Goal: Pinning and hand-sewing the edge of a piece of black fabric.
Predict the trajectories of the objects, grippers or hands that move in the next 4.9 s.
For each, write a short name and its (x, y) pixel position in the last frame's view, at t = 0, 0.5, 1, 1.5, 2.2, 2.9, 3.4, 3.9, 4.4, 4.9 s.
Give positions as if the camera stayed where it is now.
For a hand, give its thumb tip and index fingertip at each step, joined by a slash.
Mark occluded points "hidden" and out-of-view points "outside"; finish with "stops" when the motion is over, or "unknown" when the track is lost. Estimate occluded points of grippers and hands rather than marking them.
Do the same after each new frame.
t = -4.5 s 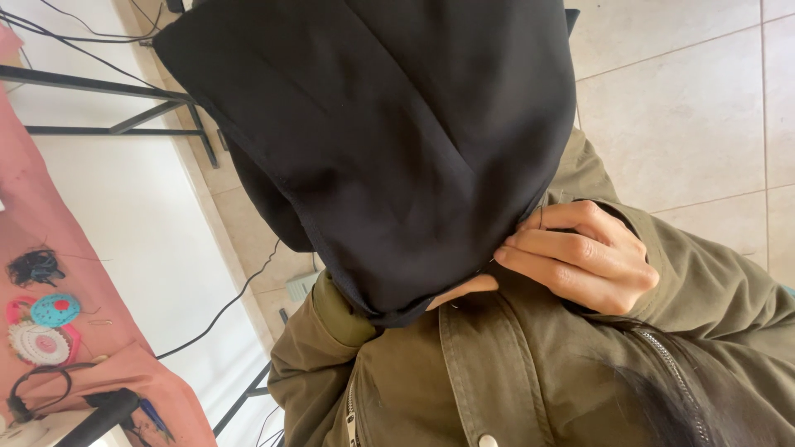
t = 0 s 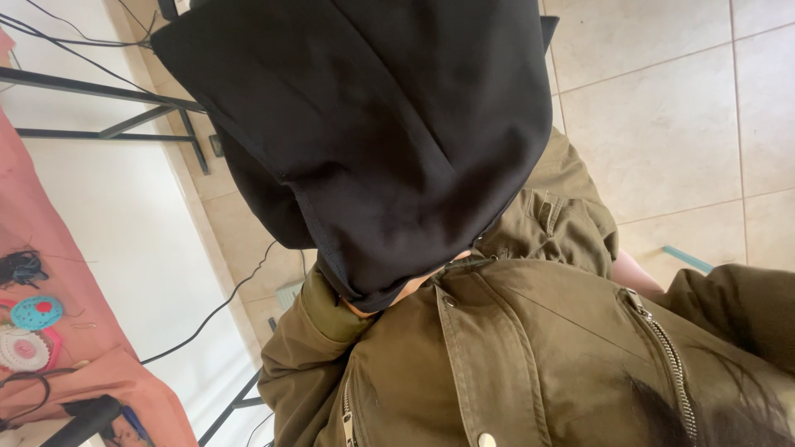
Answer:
black fabric garment: hidden (382, 120) (385, 113) (380, 99) (385, 100) hidden hidden hidden hidden hidden

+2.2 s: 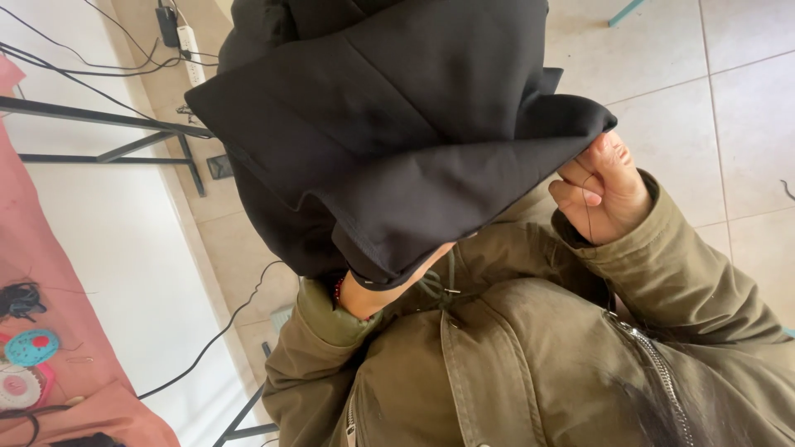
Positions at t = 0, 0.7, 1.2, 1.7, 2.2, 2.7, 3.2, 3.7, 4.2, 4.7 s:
right hand: (603, 140)/(596, 155) (592, 255)/(585, 240) (537, 248)/(540, 244) (527, 242)/(530, 234) (528, 244)/(532, 232) (529, 246)/(534, 235) (529, 241)/(535, 234) (529, 247)/(529, 235) stops

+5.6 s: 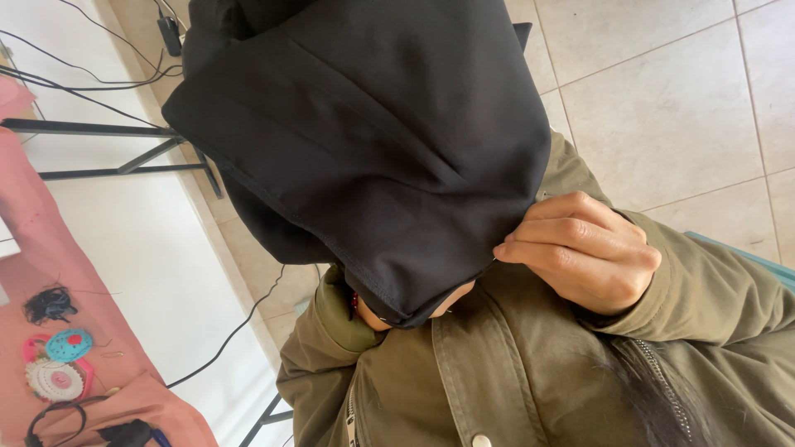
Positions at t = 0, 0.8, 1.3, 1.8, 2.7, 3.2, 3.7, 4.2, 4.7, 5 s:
right hand: (504, 250)/(505, 241) (515, 265)/(504, 243) (511, 259)/(503, 244) (509, 257)/(502, 242) (510, 251)/(506, 243) (507, 251)/(506, 244) (506, 249)/(506, 244) (504, 255)/(503, 246) (510, 267)/(503, 248) (525, 261)/(509, 247)

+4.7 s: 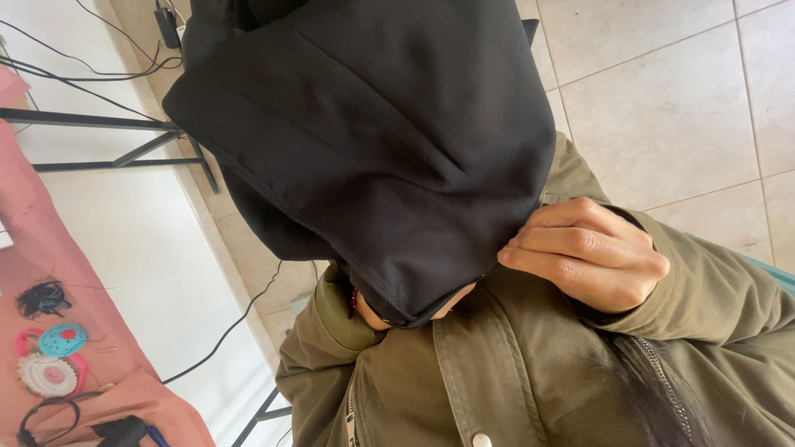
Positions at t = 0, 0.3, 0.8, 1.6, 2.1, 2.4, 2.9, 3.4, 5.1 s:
black fabric garment: hidden hidden (380, 143) hidden hidden hidden hidden hidden (362, 145)
right hand: (513, 265)/(507, 246) (528, 259)/(513, 245) (524, 255)/(513, 243) (505, 246)/(512, 243) (507, 250)/(509, 248) (509, 257)/(508, 248) (507, 255)/(505, 246) (499, 248)/(505, 241) unknown

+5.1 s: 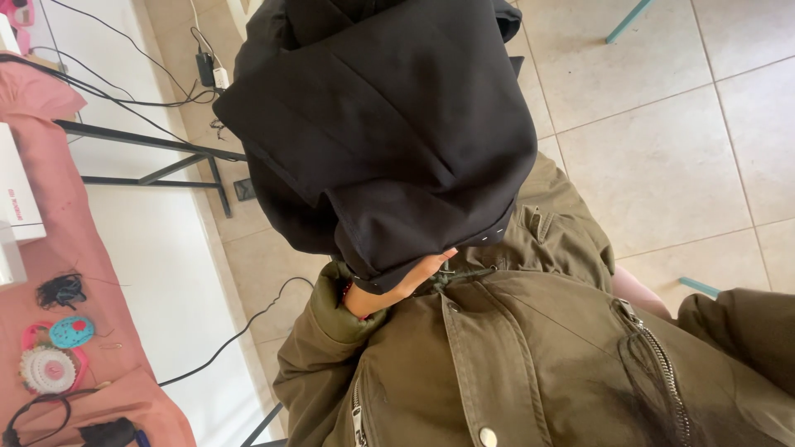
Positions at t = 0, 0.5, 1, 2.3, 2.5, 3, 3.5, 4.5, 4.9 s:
black fabric garment: (379, 143) (375, 129) (387, 133) (382, 65) (380, 71) (369, 109) (367, 103) (377, 98) (371, 102)
left hand: (441, 264)/(445, 241) (432, 250)/(428, 219) (438, 254)/(440, 232) (378, 143)/(386, 59) (292, 148)/(287, 54) (354, 184)/(299, 108) (392, 205)/(394, 153) (410, 162)/(414, 137) (402, 173)/(407, 155)

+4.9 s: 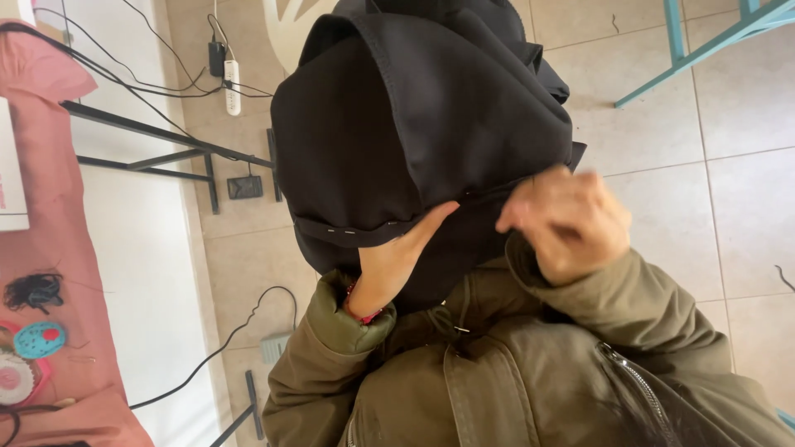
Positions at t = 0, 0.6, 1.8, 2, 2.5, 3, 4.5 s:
left hand: (436, 215)/(443, 198) (433, 221)/(459, 193) (465, 232)/(473, 189) (464, 231)/(471, 190) (461, 242)/(466, 202) (431, 204)/(471, 204) (398, 182)/(428, 177)
right hand: (507, 202)/(521, 208) (515, 182)/(526, 198) (519, 197)/(523, 200) (520, 197)/(523, 200) (519, 198)/(520, 199) (521, 201)/(522, 202) (523, 214)/(519, 205)

